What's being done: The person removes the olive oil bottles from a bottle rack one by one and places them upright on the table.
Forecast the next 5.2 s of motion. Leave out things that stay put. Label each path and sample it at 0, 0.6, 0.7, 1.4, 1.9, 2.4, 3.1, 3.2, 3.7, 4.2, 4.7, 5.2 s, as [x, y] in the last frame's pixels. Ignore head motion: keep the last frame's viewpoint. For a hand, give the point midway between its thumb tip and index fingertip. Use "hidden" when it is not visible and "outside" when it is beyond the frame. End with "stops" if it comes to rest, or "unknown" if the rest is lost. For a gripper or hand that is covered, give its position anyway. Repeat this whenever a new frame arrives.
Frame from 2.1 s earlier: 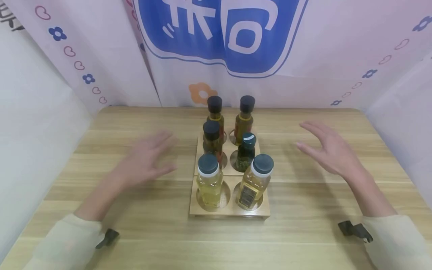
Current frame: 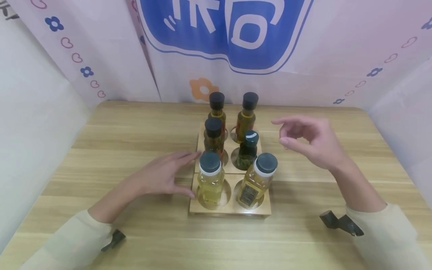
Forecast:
square yellow oil bottle with black label: [257, 182] [257, 182] [257, 182] [257, 182] [256, 182] [257, 183] [269, 176] [270, 175] [288, 167] [300, 166] [298, 167] [291, 171]
right hand: [271, 133] [257, 109] [255, 106] [258, 159] [255, 171] [256, 172] [271, 162] [273, 160] [296, 147] [309, 145] [303, 153] [293, 160]

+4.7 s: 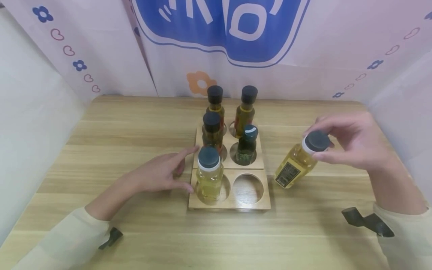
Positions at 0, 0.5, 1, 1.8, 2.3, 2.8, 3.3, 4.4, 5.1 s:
square yellow oil bottle with black label: [298, 162] [290, 166] stops
right hand: [303, 147] [293, 154] [291, 154] [295, 149] [295, 150] [304, 128] [290, 119] [249, 131] [242, 138]

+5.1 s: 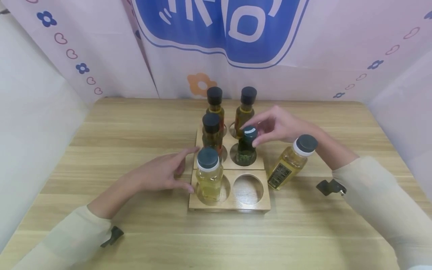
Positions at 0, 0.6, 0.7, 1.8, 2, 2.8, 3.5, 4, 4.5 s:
small dark green oil bottle: [246, 146] [247, 146] [247, 146] [263, 128] [270, 124] [288, 122] [282, 133] [278, 137] [278, 141]
right hand: [242, 139] [242, 139] [242, 139] [266, 113] [273, 106] [293, 105] [284, 119] [280, 123] [278, 128]

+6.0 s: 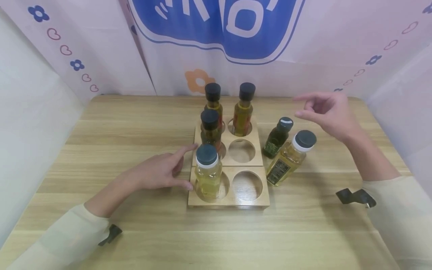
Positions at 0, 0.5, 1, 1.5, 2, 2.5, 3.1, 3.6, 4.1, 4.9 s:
right hand: [288, 108] [278, 105] [265, 102] [256, 97] [247, 92] [241, 93] [237, 94] [237, 94] [238, 95] [242, 83]

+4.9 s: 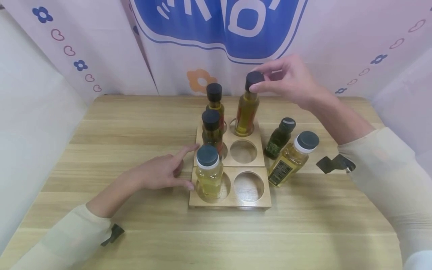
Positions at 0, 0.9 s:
tall oil bottle with red label and black cap: [248, 106] [265, 83]
right hand: [244, 84] [268, 49]

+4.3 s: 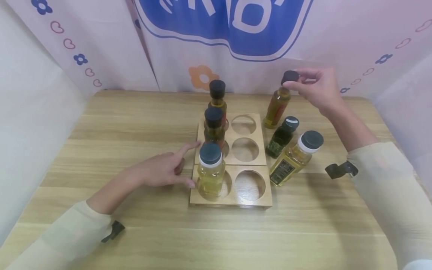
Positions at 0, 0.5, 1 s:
right hand: [282, 78] [283, 78] [314, 62]

